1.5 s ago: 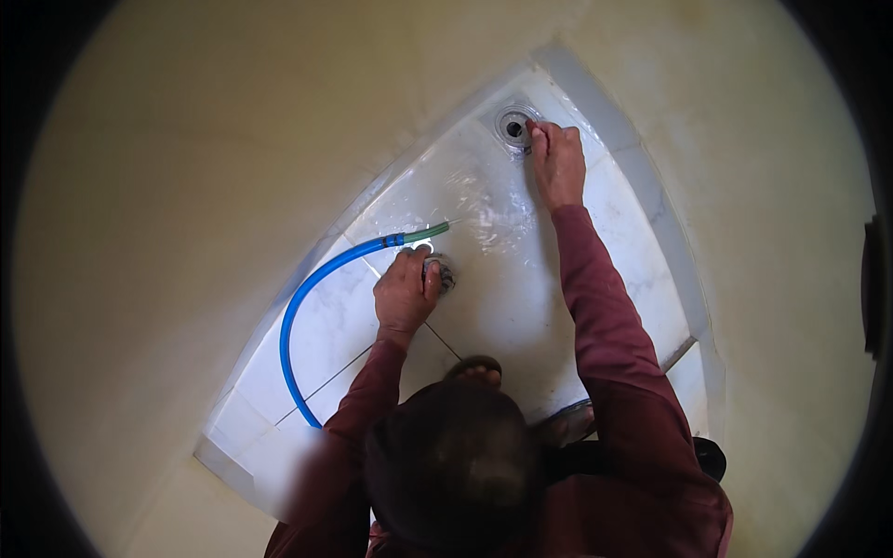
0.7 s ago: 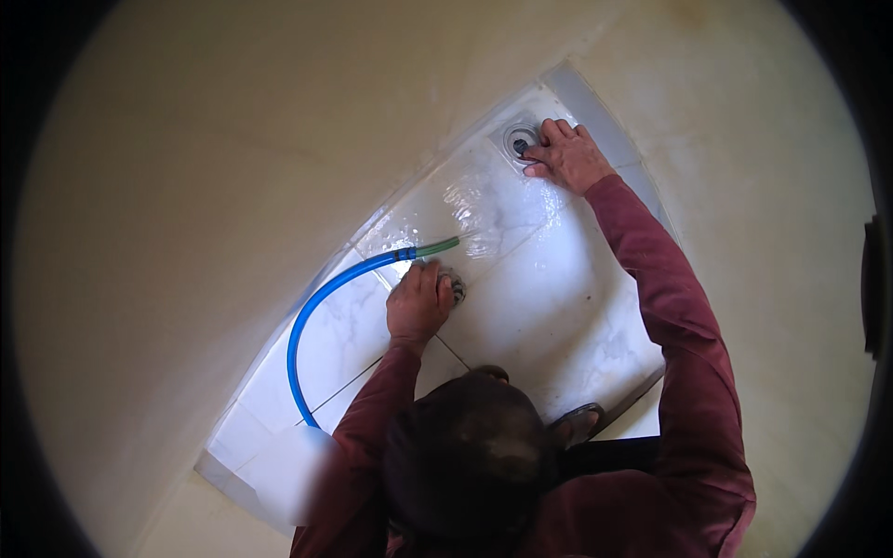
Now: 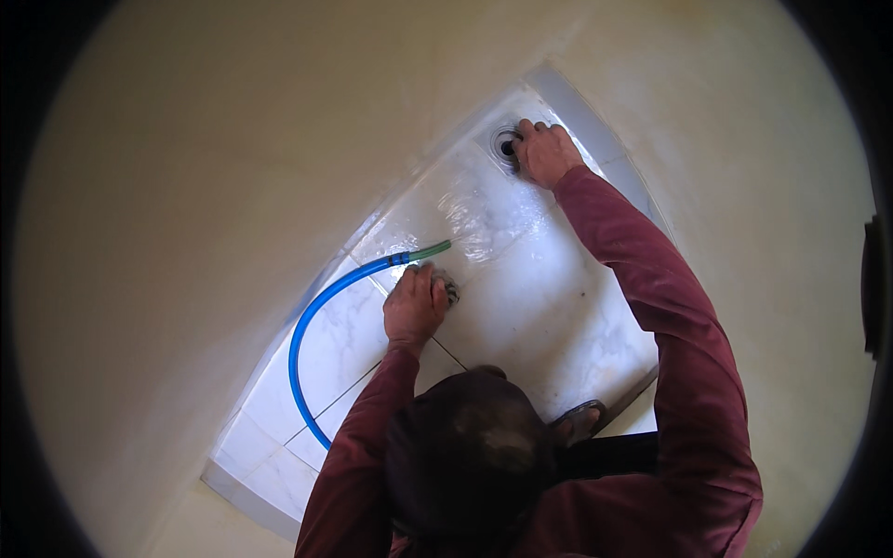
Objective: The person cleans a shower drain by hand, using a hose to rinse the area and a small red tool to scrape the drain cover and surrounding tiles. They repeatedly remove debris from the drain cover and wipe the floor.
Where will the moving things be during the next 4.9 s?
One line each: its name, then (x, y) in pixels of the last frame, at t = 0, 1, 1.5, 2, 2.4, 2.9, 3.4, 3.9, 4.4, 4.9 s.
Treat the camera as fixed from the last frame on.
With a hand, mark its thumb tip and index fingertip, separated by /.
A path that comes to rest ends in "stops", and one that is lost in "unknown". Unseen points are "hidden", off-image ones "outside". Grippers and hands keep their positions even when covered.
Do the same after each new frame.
small red scraping tool: (516, 135) (525, 119) (520, 115) (522, 110) (511, 116) (510, 115) (510, 110) (508, 115) (480, 131) (489, 123)
right hand: (525, 155)/(523, 149) (528, 132)/(526, 123) (522, 138)/(517, 116) (523, 116)/(523, 108) (513, 119)/(514, 112) (514, 117)/(519, 113) (513, 114)/(520, 112) (510, 118)/(518, 119) (480, 131)/(491, 135) (493, 124)/(499, 126)

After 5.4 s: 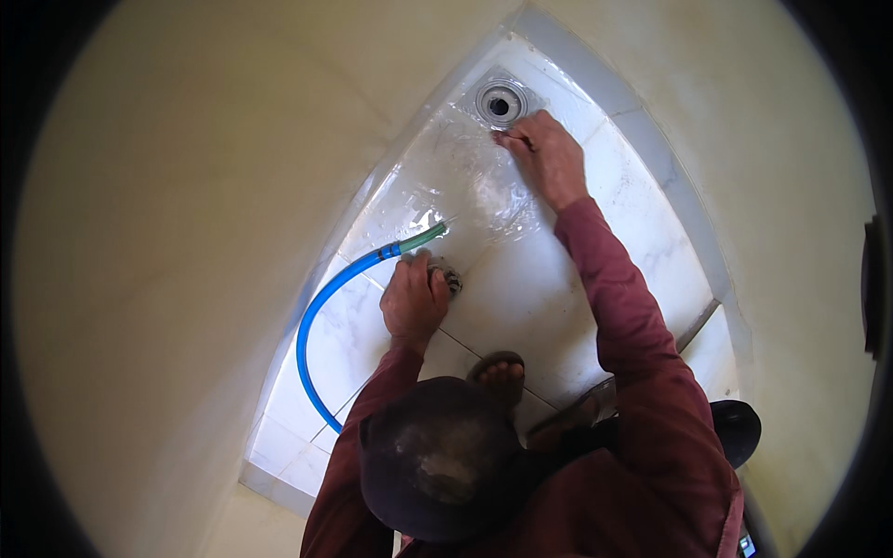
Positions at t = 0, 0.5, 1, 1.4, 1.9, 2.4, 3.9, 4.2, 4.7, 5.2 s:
small red scraping tool: (500, 135) (499, 131) (530, 82) (500, 30) (498, 46) (496, 61) (523, 61) (529, 65) (538, 69) (590, 118)
right hand: (503, 138)/(514, 138) (503, 137)/(511, 136) (532, 86)/(541, 90) (507, 44)/(505, 34) (526, 75)/(526, 67) (510, 74)/(505, 54) (532, 91)/(530, 65) (499, 65)/(508, 47) (547, 96)/(545, 85) (601, 148)/(593, 120)

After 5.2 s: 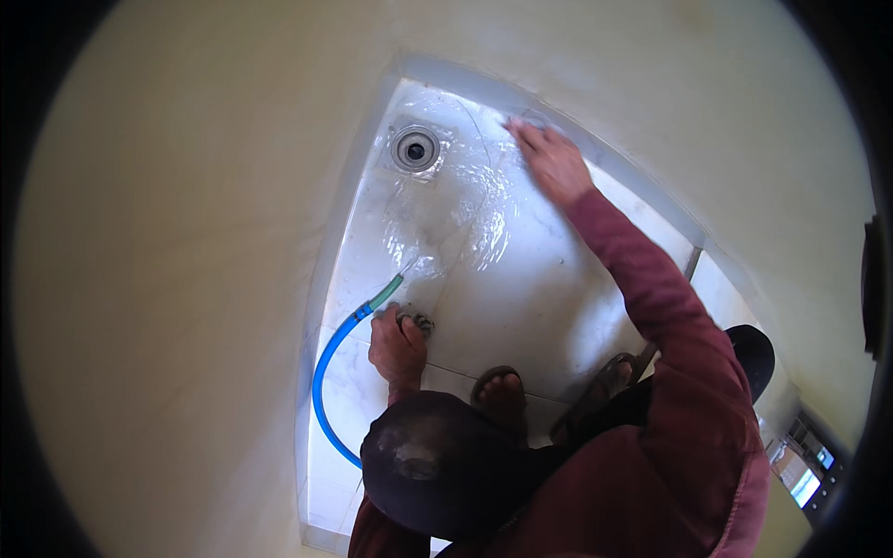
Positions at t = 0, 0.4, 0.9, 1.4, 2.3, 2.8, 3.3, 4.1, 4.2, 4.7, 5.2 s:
round metal drain cover: (416, 324) (415, 316) (419, 316) (407, 313) (450, 246) (454, 244) (456, 246) (443, 244) (454, 245) (444, 256) (439, 299)
small red scraping tool: (509, 126) (482, 132) (489, 196) (502, 209) (453, 198) (461, 197) (457, 200) (475, 249) (460, 211) (526, 237) (460, 289)
left hand: (407, 318)/(393, 303) (405, 309)/(392, 293) (407, 307)/(393, 291) (397, 302)/(385, 290) (430, 230)/(429, 226) (432, 232)/(430, 226) (434, 230)/(435, 227) (416, 231)/(420, 227) (428, 230)/(435, 228) (377, 233)/(432, 216) (395, 258)/(448, 214)
right hand: (530, 149)/(513, 127) (493, 157)/(483, 140) (500, 224)/(494, 198) (523, 225)/(507, 204) (464, 209)/(463, 207) (474, 211)/(468, 206) (467, 212)/(465, 207) (486, 261)/(475, 251) (476, 239)/(468, 227) (534, 257)/(530, 242) (480, 300)/(465, 280)

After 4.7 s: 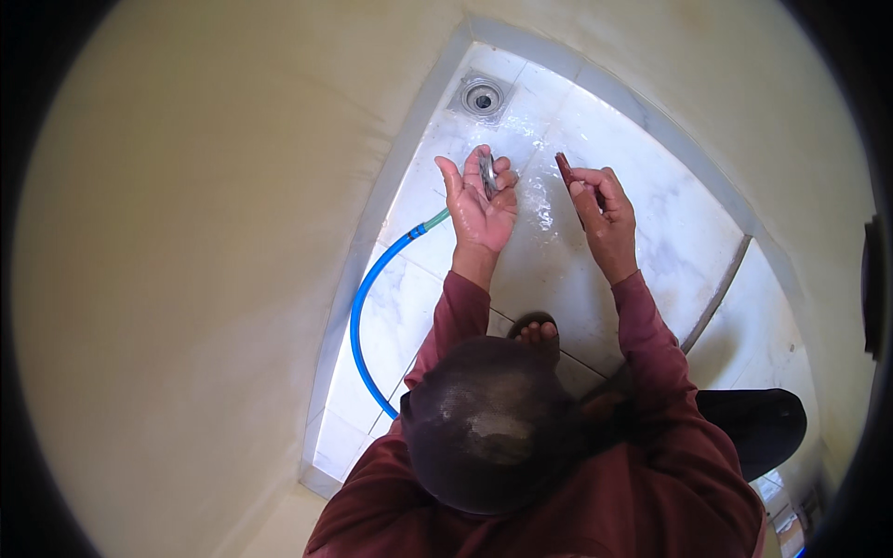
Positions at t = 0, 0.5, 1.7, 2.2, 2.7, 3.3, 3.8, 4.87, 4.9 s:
round metal drain cover: (488, 174) (477, 196) (445, 312) (428, 321) hidden hidden hidden hidden hidden
small red scraping tool: (565, 170) (498, 196) (644, 183) (510, 183) (472, 132) (483, 143) (470, 160) (468, 126) (461, 127)
blue hose with green tip: (361, 293) (361, 293) (361, 293) (361, 293) (386, 302) stops
left hand: (433, 157)/(484, 149) (444, 167)/(494, 138) (461, 309)/(445, 299) (494, 233)/(478, 197) (484, 195)/(456, 168) (483, 202)/(453, 175) (481, 199)/(452, 172) stops
right hand: (573, 189)/(569, 177) (516, 210)/(503, 187) (641, 192)/(640, 174) (534, 197)/(511, 177) (495, 152)/(475, 129) (510, 157)/(482, 145) (489, 183)/(469, 158) (498, 142)/(473, 132) (491, 135)/(467, 125)

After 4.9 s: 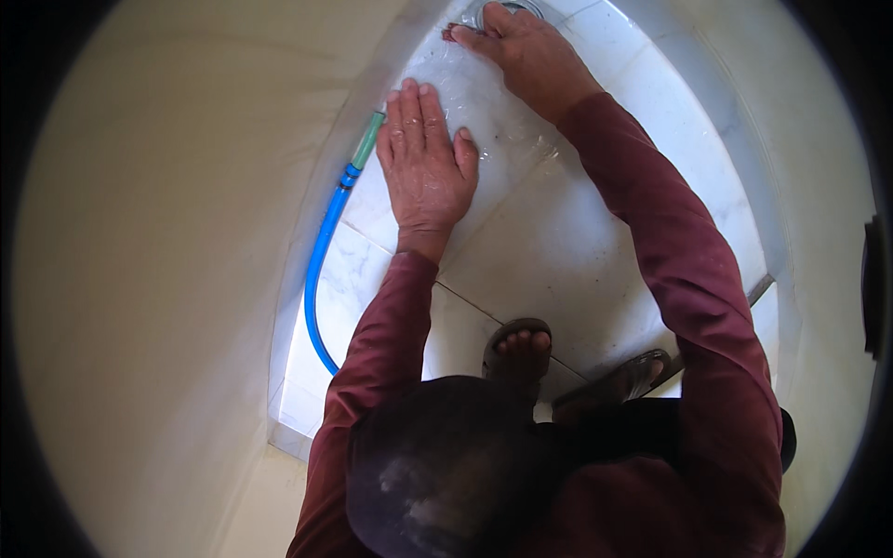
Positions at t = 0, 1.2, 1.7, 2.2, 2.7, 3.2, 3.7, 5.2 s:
small red scraping tool: (451, 33) (485, 53) (519, 57) (557, 26) (529, 55) (544, 48) (530, 56) (591, 183)
right hand: (494, 51)/(460, 31) (518, 89)/(489, 58) (542, 96)/(522, 55) (578, 65)/(557, 26) (555, 70)/(533, 51) (573, 71)/(543, 48) (563, 61)/(539, 53) (600, 184)/(591, 168)

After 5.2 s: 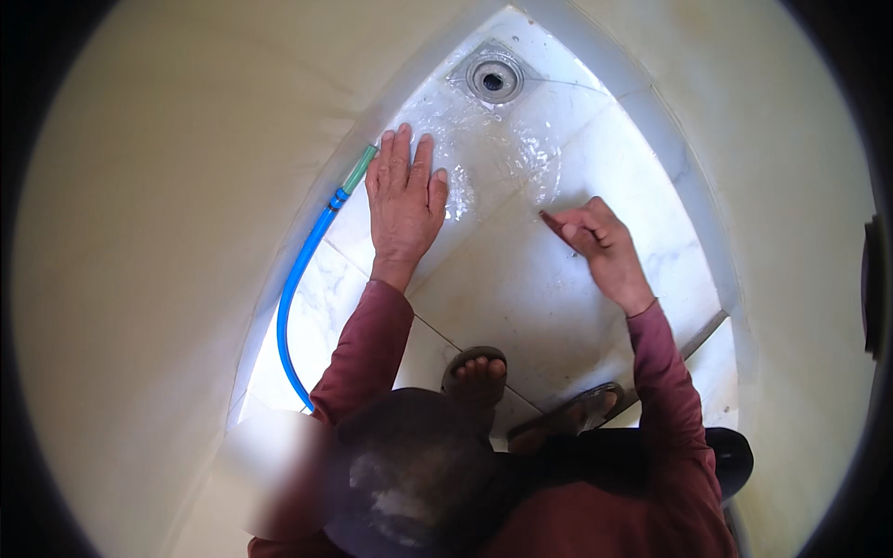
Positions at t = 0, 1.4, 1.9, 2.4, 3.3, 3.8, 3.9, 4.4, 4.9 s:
small red scraping tool: (554, 225) hidden (532, 33) (563, 68) (560, 106) (509, 60) (516, 85) (503, 46) (476, 28)
left hand: (440, 176)/(425, 136) (522, 59)/(520, 54) (522, 39)/(525, 35) (550, 74)/(559, 66) (586, 163)/(588, 116) (552, 114)/(538, 74) (561, 130)/(546, 87) (547, 83)/(531, 48) (548, 55)/(521, 20)
right hand: (562, 226)/(555, 211) (644, 215)/(644, 191) (643, 215)/(644, 193) (639, 215)/(643, 193) (646, 213)/(647, 193) (636, 214)/(638, 195) (638, 206)/(641, 189) stops

